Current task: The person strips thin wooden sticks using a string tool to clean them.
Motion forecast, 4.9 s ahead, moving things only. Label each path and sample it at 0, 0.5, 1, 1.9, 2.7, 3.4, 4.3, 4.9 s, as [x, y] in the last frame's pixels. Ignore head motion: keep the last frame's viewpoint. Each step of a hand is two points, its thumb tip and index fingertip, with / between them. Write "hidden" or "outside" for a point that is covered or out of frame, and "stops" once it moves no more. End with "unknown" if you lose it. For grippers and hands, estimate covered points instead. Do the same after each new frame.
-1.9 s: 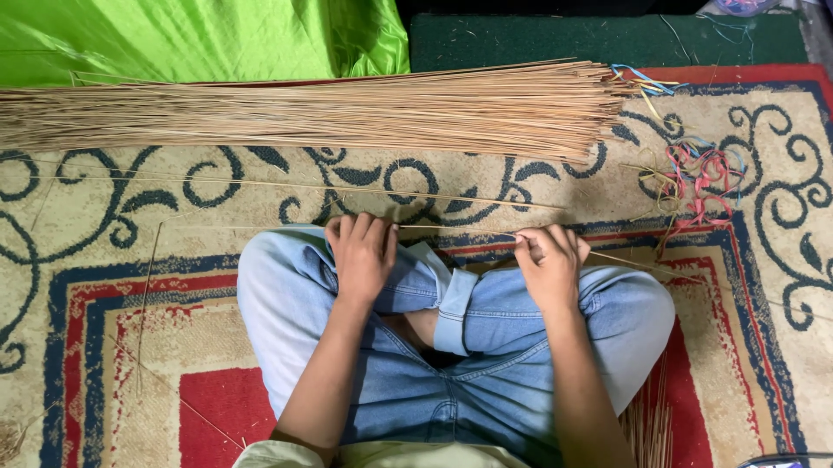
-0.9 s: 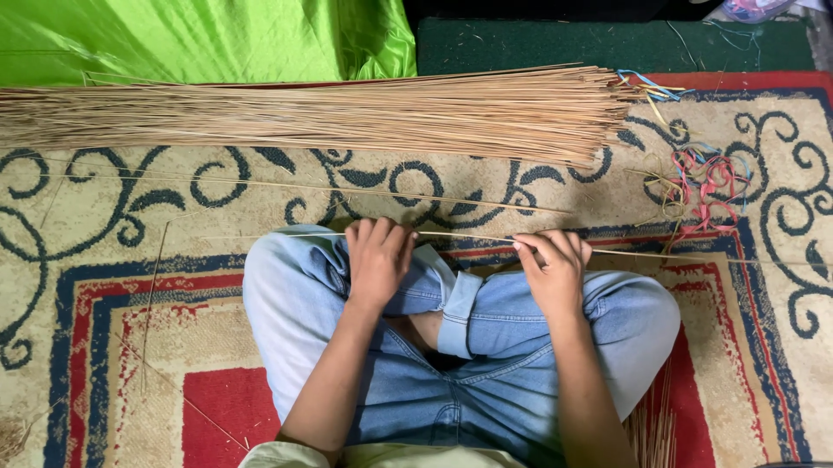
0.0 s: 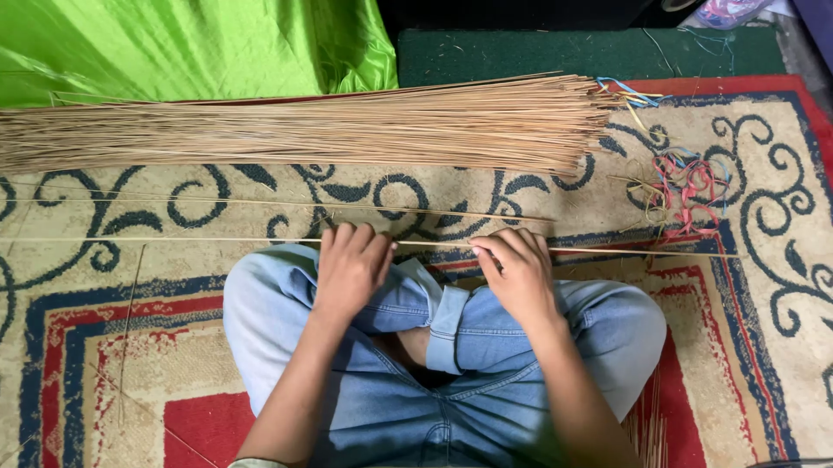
thin wooden stick: [404, 242] [368, 205] [330, 215] [340, 214] [361, 222] [377, 227] [389, 224] [397, 222]
left hand: [394, 245]/[381, 252] [381, 208]/[369, 210] [376, 222]/[368, 223] [370, 212]/[360, 217] [389, 223]/[376, 233] [398, 225]/[381, 234] [393, 224]/[381, 230] [379, 220]/[362, 227]
right hand: [476, 250]/[472, 245] [508, 224]/[508, 218] [498, 228]/[504, 225] [521, 220]/[514, 217] [493, 225]/[497, 220] [514, 216]/[507, 223] [496, 228]/[494, 224] [499, 235]/[496, 232]

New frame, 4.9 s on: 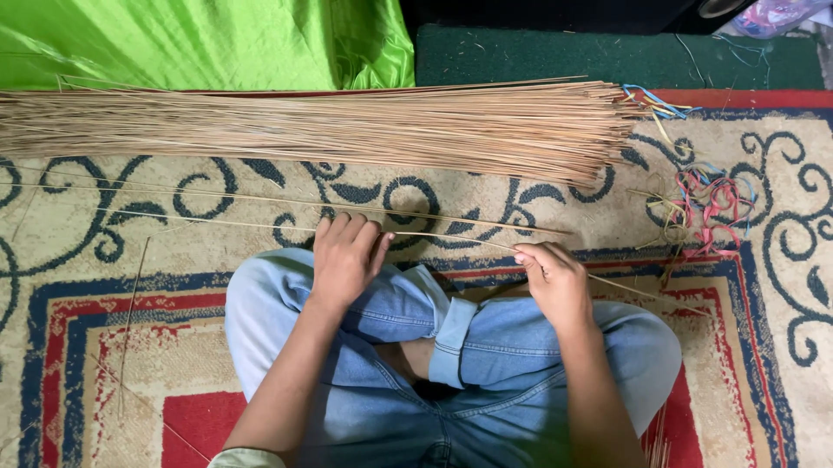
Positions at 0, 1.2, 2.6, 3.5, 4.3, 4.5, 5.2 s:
thin wooden stick: [410, 234] [415, 236] [435, 237] [391, 230] [372, 265] [380, 267] [377, 228]
left hand: [392, 232]/[374, 238] [390, 231]/[373, 234] [380, 230]/[373, 231] [360, 228]/[355, 227] [422, 269]/[408, 278] [419, 272]/[407, 278] [368, 235]/[370, 233]
right hand: [515, 254]/[513, 251] [528, 255]/[522, 253] [522, 257]/[518, 253] [526, 263]/[515, 250] [498, 278]/[491, 268] [517, 277]/[507, 269] [561, 243]/[549, 239]

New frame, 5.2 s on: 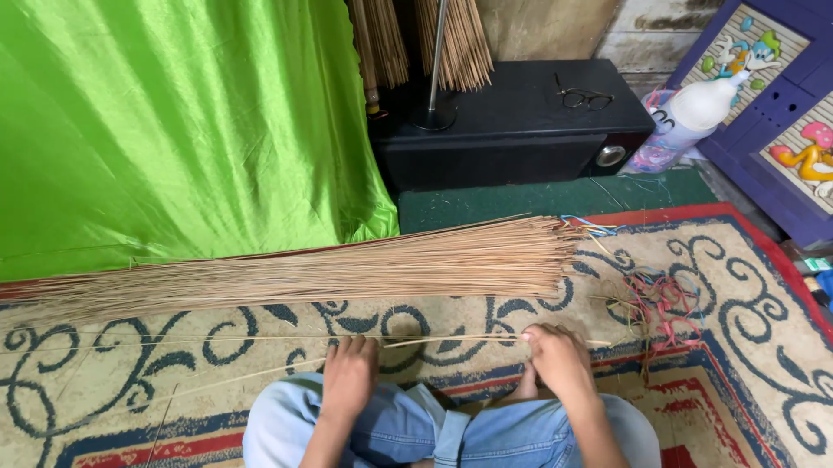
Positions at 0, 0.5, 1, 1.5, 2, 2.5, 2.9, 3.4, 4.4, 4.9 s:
thin wooden stick: [377, 347] [361, 348] [363, 347] [424, 326] [435, 346] [473, 355] [461, 350] [471, 361] [372, 329] [343, 333]
left hand: [370, 354]/[372, 352] [375, 349]/[366, 351] [389, 348]/[382, 348] [382, 338]/[376, 339] [402, 350]/[397, 350] [400, 353]/[384, 356] [393, 349]/[380, 354] [401, 362]/[392, 365] [392, 330]/[392, 327] [382, 341]/[378, 342]
right hand: [533, 343]/[523, 341] [521, 347]/[522, 352] [501, 356]/[500, 362] [528, 341]/[525, 341] [498, 359]/[494, 352] [497, 358]/[495, 355] [506, 359]/[504, 356] [483, 361]/[480, 356] [510, 340]/[507, 337] [484, 339]/[492, 345]

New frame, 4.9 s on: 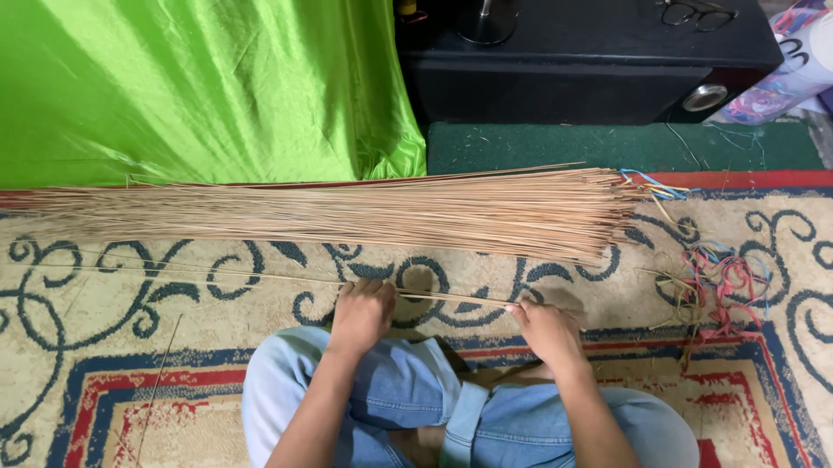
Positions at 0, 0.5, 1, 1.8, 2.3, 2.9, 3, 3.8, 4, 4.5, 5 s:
thin wooden stick: [351, 285] [351, 294] [365, 300] [413, 293] [439, 311] [465, 319] [484, 329] [486, 324] [499, 346] [466, 321] [487, 324]
left hand: [394, 298]/[389, 298] [389, 298]/[374, 299] [387, 305]/[379, 303] [388, 300]/[379, 299] [404, 311]/[397, 309] [405, 308]/[396, 310] [407, 310]/[397, 311] [392, 307]/[377, 309] [411, 324]/[401, 322] [387, 305]/[373, 308] [406, 318]/[391, 318]
right hand: [508, 310]/[516, 315] [526, 325]/[524, 326] [520, 326]/[516, 327] [535, 318]/[536, 319] [515, 330]/[512, 333] [508, 331]/[510, 337] [508, 334]/[511, 338] [513, 338]/[509, 339] [493, 344]/[487, 347] [512, 340]/[509, 340] [495, 333]/[489, 324]

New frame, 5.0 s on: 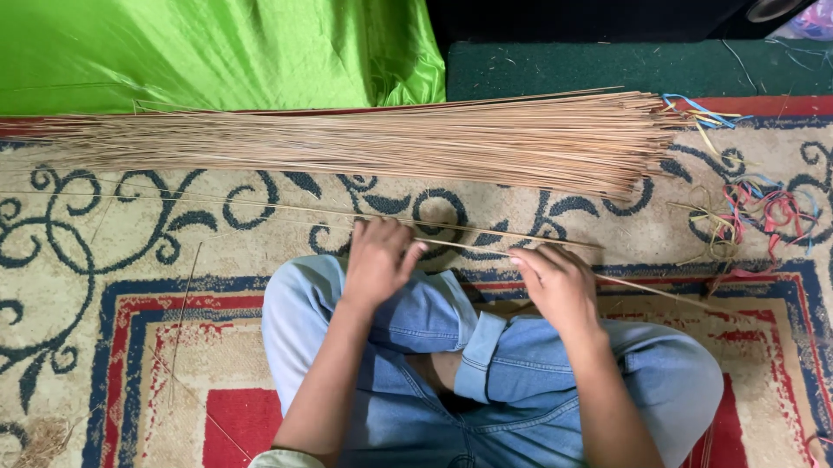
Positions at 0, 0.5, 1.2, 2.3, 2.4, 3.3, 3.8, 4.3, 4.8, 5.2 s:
thin wooden stick: [508, 255] [556, 269] [361, 210] [353, 219] [352, 220] [387, 225] [398, 226] [389, 227] [382, 220] [378, 214]
thin wooden stick: [336, 212] [336, 212] [336, 212] [351, 214] [350, 218] [384, 225] [395, 226] [387, 228] [380, 221] [375, 216]
left hand: [424, 247]/[408, 247] [441, 256]/[427, 255] [412, 211]/[401, 209] [426, 228]/[422, 217] [428, 236]/[427, 218] [408, 230]/[406, 231] [419, 232]/[415, 234] [430, 234]/[429, 232] [430, 226]/[424, 228] [427, 224]/[420, 222]
right hand: [516, 264]/[510, 255] [506, 267]/[498, 262] [547, 230]/[550, 238] [530, 249]/[535, 239] [536, 251]/[542, 241] [664, 201]/[625, 194] [703, 204]/[664, 192] [706, 205]/[677, 196] [664, 199]/[615, 204] [603, 220]/[595, 229]

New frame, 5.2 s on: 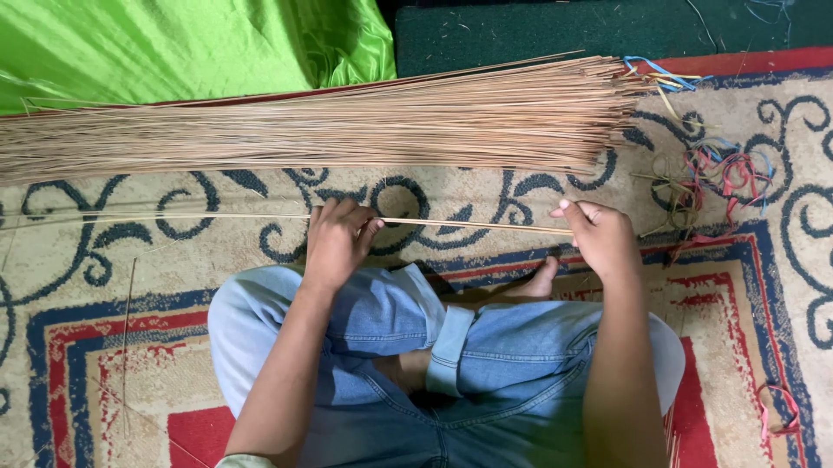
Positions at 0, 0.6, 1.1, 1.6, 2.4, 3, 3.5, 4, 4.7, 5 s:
left hand: [380, 223]/[373, 221] [383, 220]/[376, 220] [387, 217]/[379, 218] [390, 219]/[382, 216] [387, 216]/[383, 215] [397, 216]/[395, 218] [396, 220]/[390, 220] [404, 221]/[395, 221] [401, 218]/[394, 224] [403, 221]/[393, 228]
right hand: [564, 205]/[557, 214] [513, 220]/[517, 214] [516, 217]/[523, 215] [520, 215]/[521, 214] [511, 220]/[511, 211] [507, 215]/[507, 210] [527, 227]/[525, 226] [546, 200]/[544, 207] [601, 183]/[570, 173] [594, 190]/[587, 171]

